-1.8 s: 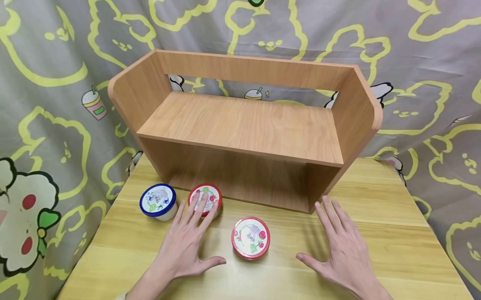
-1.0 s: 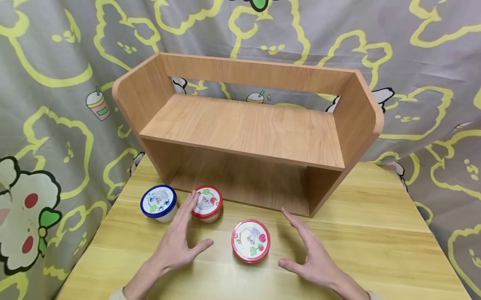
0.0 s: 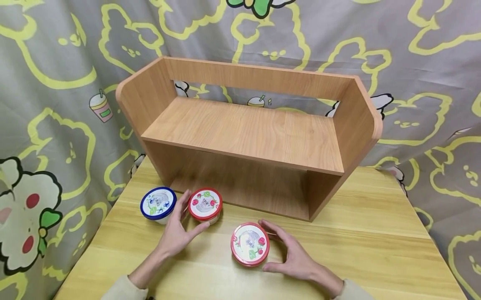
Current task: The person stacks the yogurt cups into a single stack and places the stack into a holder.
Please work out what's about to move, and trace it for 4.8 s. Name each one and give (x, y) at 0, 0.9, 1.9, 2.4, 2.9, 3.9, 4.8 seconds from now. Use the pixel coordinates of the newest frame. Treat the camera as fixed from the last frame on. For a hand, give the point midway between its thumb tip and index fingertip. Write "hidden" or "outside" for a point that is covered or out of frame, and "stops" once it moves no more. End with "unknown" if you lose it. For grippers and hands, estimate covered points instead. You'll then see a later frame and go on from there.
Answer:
red-lidded strawberry yogurt cup: (205, 207) (205, 207) (207, 207) (207, 208) (209, 208) (225, 220) (240, 228)
left hand: (197, 208) (199, 206) (202, 207) (200, 208) (202, 209) (217, 222) (232, 228)

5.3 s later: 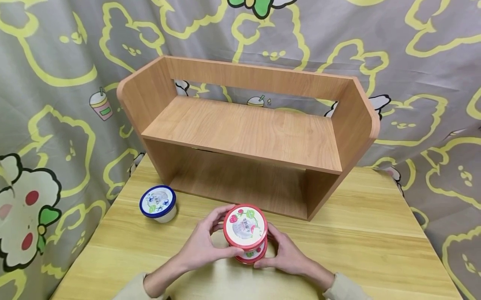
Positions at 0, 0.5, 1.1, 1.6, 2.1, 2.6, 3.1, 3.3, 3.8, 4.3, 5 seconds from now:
left hand: (240, 229) (242, 230) (242, 230) (232, 227) (198, 217) (175, 208) (153, 200) (146, 197) (143, 196) (142, 199) (148, 204)

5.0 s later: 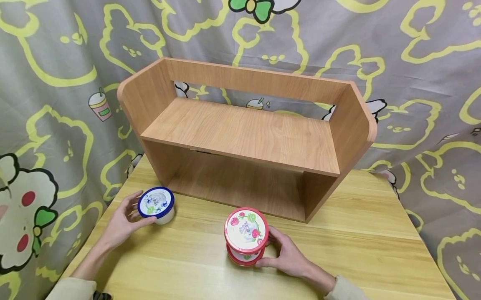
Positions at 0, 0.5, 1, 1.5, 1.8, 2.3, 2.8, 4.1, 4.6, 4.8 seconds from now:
blue-lidded blueberry yogurt cup: (157, 206) (157, 206) (156, 206) (161, 203) (168, 201) (179, 199) (189, 200) (217, 206) (233, 211) (238, 213)
left hand: (146, 205) (148, 207) (148, 207) (152, 204) (158, 202) (170, 199) (180, 201) (209, 205) (225, 209) (231, 211)

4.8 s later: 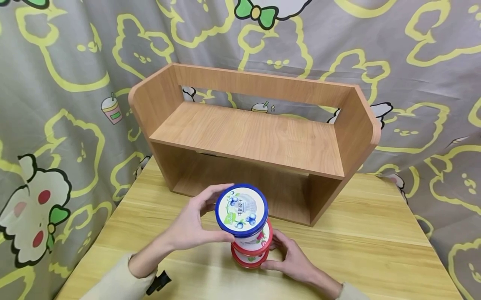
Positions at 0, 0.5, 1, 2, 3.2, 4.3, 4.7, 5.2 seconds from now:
blue-lidded blueberry yogurt cup: (242, 213) (251, 218) stops
left hand: (235, 211) (244, 217) (246, 217) (224, 222) (229, 245) (238, 249) (240, 248) (241, 247)

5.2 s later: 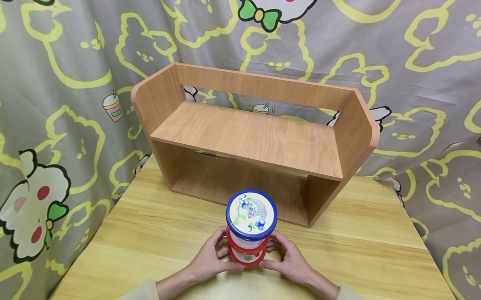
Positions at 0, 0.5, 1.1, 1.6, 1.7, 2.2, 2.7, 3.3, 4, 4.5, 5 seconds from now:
right hand: (259, 248) (260, 248) (262, 249) (276, 245) (280, 244) (304, 234) (329, 225) (338, 210) (331, 203) stops

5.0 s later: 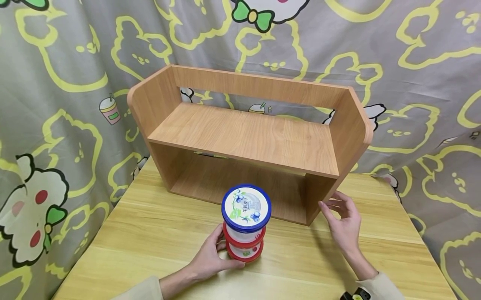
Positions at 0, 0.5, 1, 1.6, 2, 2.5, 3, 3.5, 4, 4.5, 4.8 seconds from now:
red-lidded strawberry yogurt cup: (244, 253) (241, 242) (233, 234) (225, 218) (223, 202) (218, 189) (214, 178) (213, 166) (211, 157) (216, 150) (215, 148)
red-lidded strawberry yogurt cup: (245, 238) (239, 227) (231, 219) (222, 202) (219, 183) (211, 167) (207, 151) (205, 138) (202, 125) (207, 116) (206, 114)
blue-lidded blueberry yogurt cup: (247, 212) (239, 201) (229, 192) (221, 172) (216, 148) (204, 127) (198, 105) (196, 86) (189, 70) (198, 62) (197, 63)
left hand: (240, 243) (236, 234) (227, 226) (219, 209) (217, 195) (211, 183) (205, 168) (205, 156) (202, 142) (206, 135) (205, 133)

